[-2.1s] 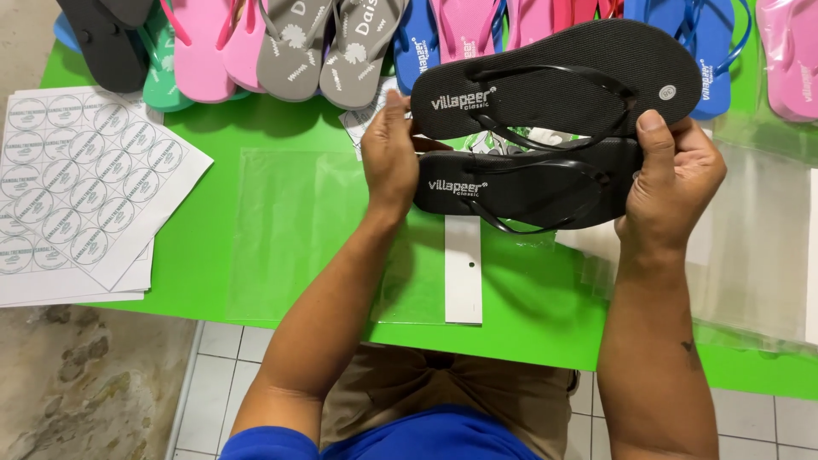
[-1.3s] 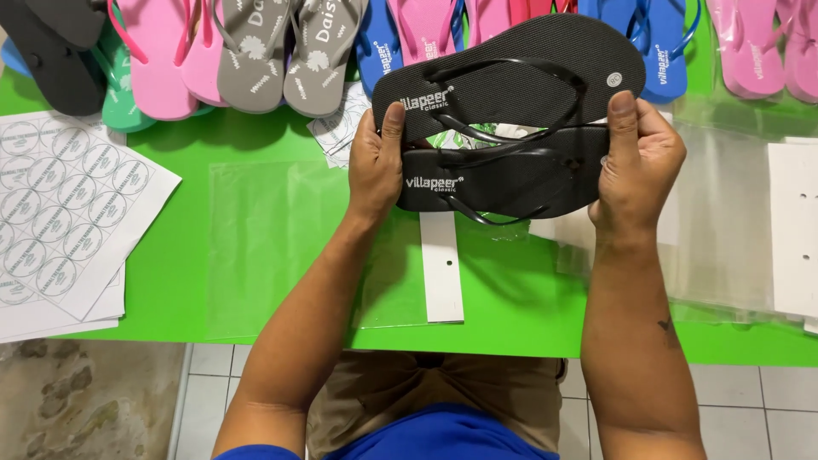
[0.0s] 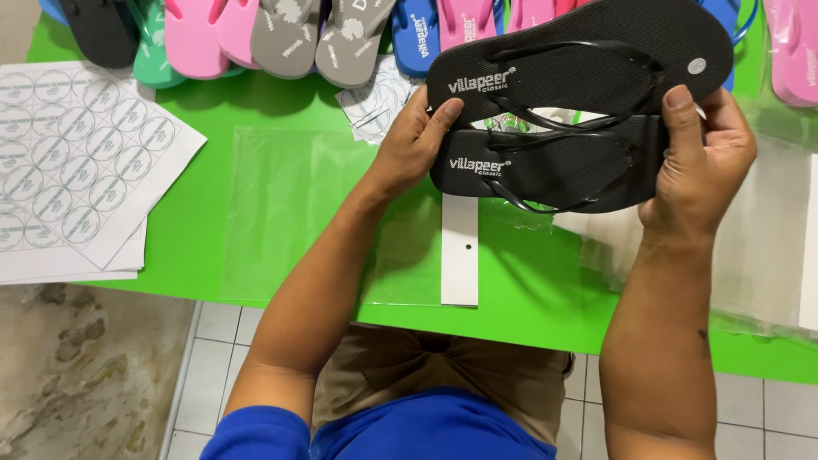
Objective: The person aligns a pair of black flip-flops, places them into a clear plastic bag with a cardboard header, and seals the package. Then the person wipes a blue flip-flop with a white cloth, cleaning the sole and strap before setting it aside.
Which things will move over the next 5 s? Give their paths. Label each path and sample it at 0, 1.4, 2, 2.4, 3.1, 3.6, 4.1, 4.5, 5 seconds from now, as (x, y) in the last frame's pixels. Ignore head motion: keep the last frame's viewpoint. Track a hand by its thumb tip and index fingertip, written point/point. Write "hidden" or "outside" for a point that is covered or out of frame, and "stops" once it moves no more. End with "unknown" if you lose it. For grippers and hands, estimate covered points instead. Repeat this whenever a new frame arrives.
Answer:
pair of black flip-flops: (569, 112) (640, 190) (598, 208) (552, 210) (482, 224) (451, 217) (446, 218) (440, 214) (438, 223)
clear plastic bag with white header: (351, 217) (349, 220) (348, 225) (369, 212) (359, 191) (345, 195) (339, 204) (366, 203) (363, 207)
left hand: (455, 101)/(465, 92) (448, 226)/(435, 157) (450, 213)/(434, 143) (486, 219)/(489, 154) (474, 229)/(465, 156) (444, 261)/(461, 221) (457, 249)/(464, 184) (494, 232)/(508, 188) (476, 257)/(492, 196)
right hand: (673, 86)/(676, 76) (750, 211)/(751, 204) (695, 205)/(710, 192) (626, 200)/(636, 194) (542, 250)/(562, 180) (512, 246)/(542, 185) (525, 230)/(534, 221) (522, 226)/(521, 214) (520, 217)/(515, 214)

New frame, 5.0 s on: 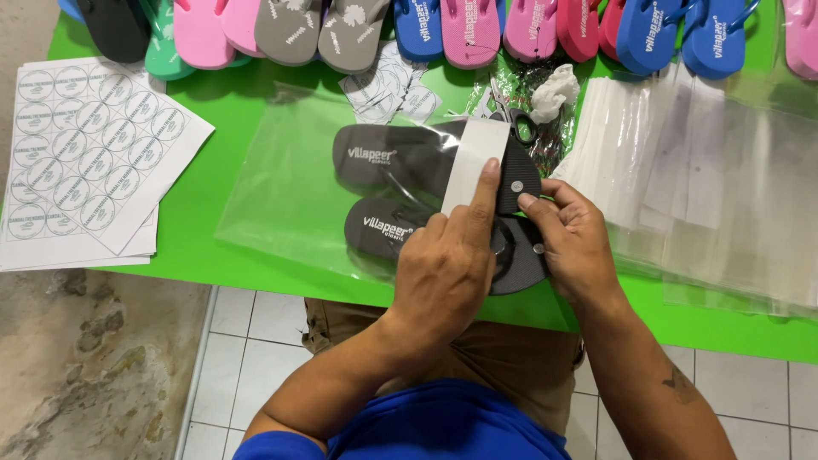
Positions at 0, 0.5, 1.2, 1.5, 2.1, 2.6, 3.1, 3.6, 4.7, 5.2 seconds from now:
pair of black flip-flops: (441, 204) (438, 186) (391, 189) (389, 190) (392, 192) (383, 185) (380, 188) (383, 200) stops
clear plastic bag with white header: (364, 185) (378, 177) (399, 193) (410, 199) (420, 198) (416, 195) (417, 202) (416, 207) (420, 205) (412, 206)
left hand: (478, 235)/(491, 169) (476, 226)/(503, 180) (519, 253)/(564, 196) (470, 214)/(456, 162) (270, 155)/(274, 122) (285, 163)/(291, 136) (287, 163)/(292, 134) (349, 191)/(320, 143) (349, 165)/(317, 130) (370, 94)/(343, 118)
right hand: (523, 196)/(519, 193) (517, 193)/(517, 191) (511, 214)/(504, 192) (462, 194)/(484, 154) (502, 242)/(485, 201) (475, 246)/(473, 203) (478, 242)/(484, 181) (471, 256)/(478, 179) (560, 157)/(539, 163) (535, 171)/(540, 164)

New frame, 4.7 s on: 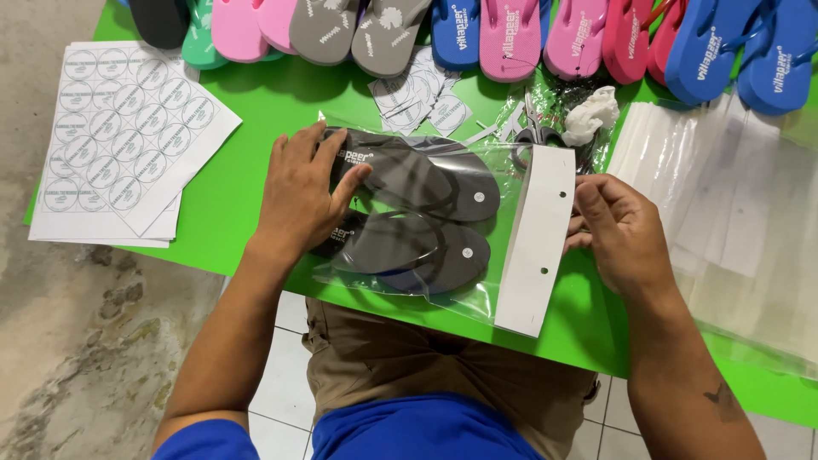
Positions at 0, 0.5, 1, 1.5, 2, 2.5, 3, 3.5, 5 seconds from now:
small paper logo label: hidden hidden hidden (411, 108) (415, 109) (468, 145) (546, 197) (558, 176) (572, 247)
left hand: (370, 172)/(342, 133) (398, 99)/(369, 122) (375, 85)/(372, 122) (366, 85)/(380, 103) (371, 84)/(388, 99) (468, 121)/(421, 128) (528, 202)/(524, 205) (543, 146)/(521, 167) (323, 199)/(321, 153)
right hand: (589, 185)/(567, 187) (561, 198)/(568, 191) (559, 200)/(567, 189) (559, 198)/(567, 191) (566, 194)/(575, 185) (621, 178)/(623, 164) (576, 201)/(567, 219) (588, 186)/(577, 201) (586, 246)/(589, 261)

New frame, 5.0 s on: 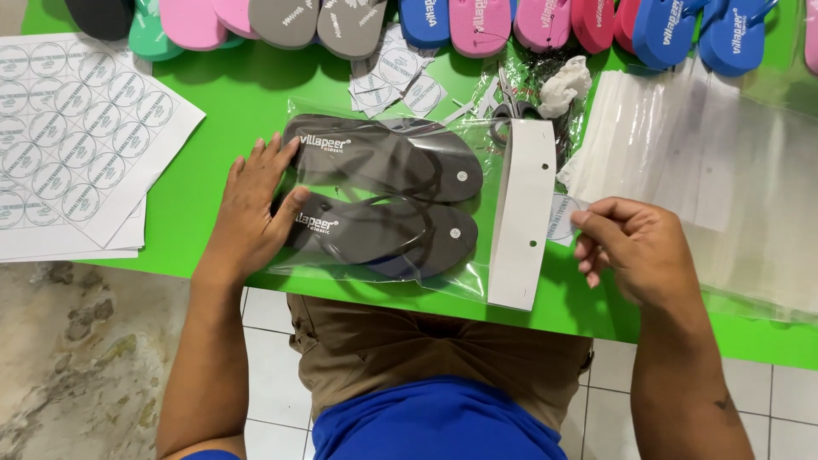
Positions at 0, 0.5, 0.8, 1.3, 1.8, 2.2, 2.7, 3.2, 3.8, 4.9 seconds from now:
pair of black flip-flops: (381, 198) (381, 198) (381, 198) (381, 198) (381, 198) (381, 198) (395, 221) (385, 215) (389, 217) (463, 201)
clear plastic bag with white header: (412, 204) (412, 204) (412, 204) (412, 204) (413, 203) (411, 201) (421, 209) (414, 199) (412, 197) (479, 173)
small paper logo label: (560, 218) (462, 208) (455, 209) (455, 208) (455, 208) (455, 208) (463, 202) (454, 178) (453, 170) (496, 128)
left hand: (305, 191)/(298, 143) (328, 209)/(300, 144) (327, 210)/(299, 145) (331, 220)/(304, 146) (339, 228)/(313, 153) (339, 228)/(311, 153) (324, 242)/(288, 175) (250, 171)/(244, 182) (267, 166)/(253, 181) (442, 57)/(433, 65)
right hand: (573, 217)/(577, 231) (478, 203)/(482, 207) (471, 199)/(478, 211) (512, 167)/(507, 190) (530, 177)/(542, 202) (537, 168)/(560, 173) (523, 154)/(517, 158) (489, 77)/(491, 100) (479, 80)/(490, 99) (596, 106)/(594, 117)

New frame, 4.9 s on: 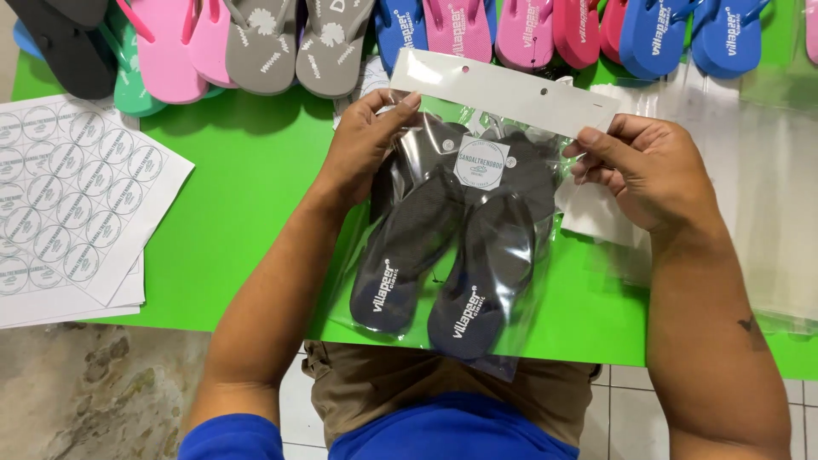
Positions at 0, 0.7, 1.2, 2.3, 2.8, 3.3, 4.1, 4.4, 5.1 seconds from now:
pair of black flip-flops: (454, 236) (473, 248) (469, 259) (469, 245) (410, 117) (421, 128) (424, 128) (422, 126) (579, 53)
clear plastic bag with white header: (467, 211) (479, 225) (477, 240) (474, 219) (380, 106) (388, 112) (394, 108) (393, 106) (579, 53)
small paper logo label: (481, 162) (489, 174) (493, 190) (485, 172) (344, 41) (370, 56) (374, 55) (373, 54) hidden
left hand: (418, 100)/(410, 106) (425, 108)/(405, 151) (434, 120)/(457, 151) (416, 111)/(433, 142) (242, 66)/(277, 56) (270, 65)/(308, 55) (273, 65)/(313, 60) (269, 63)/(292, 58) (434, 136)/(432, 148)
right hand: (582, 133)/(581, 143) (592, 105)/(599, 146) (592, 104)/(583, 139) (609, 104)/(579, 145) (591, 142)/(505, 143) (472, 215)/(463, 192) (471, 219)/(476, 191) (473, 218)/(475, 197) (598, 159)/(597, 159)

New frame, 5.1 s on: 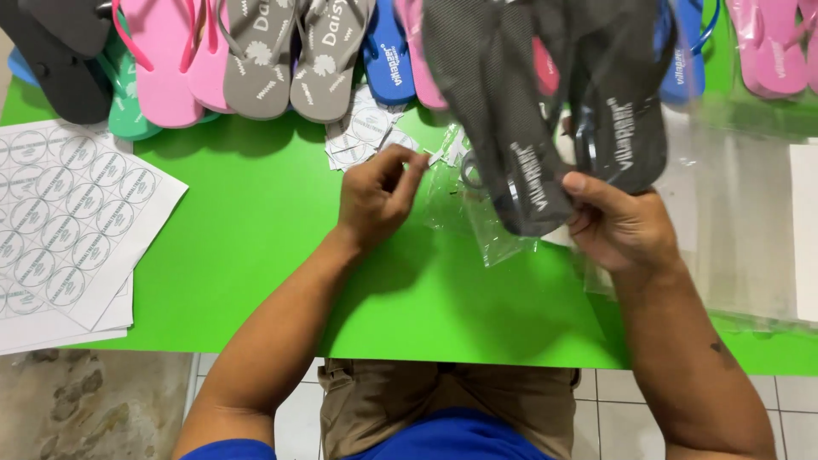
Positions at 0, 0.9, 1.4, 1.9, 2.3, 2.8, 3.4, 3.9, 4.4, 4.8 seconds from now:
pair of black flip-flops: (550, 83) hidden hidden outside (810, 27) (783, 30) stops
clear plastic bag with white header: (550, 83) hidden hidden (814, 36) (805, 30) (783, 26) stops
crumpled white cloth: (528, 128) (528, 128) (528, 128) (528, 128) (528, 128) (528, 128) (528, 128) (514, 117) (517, 118) (482, 138)
left hand: (422, 157)/(421, 168) (491, 246)/(447, 231) (494, 248)/(449, 232) (494, 246)/(447, 231) (493, 248)/(445, 234) (482, 193)/(453, 210) (410, 139)/(423, 138) (429, 142)/(439, 140) (413, 145)/(433, 126) (414, 153)/(426, 135)

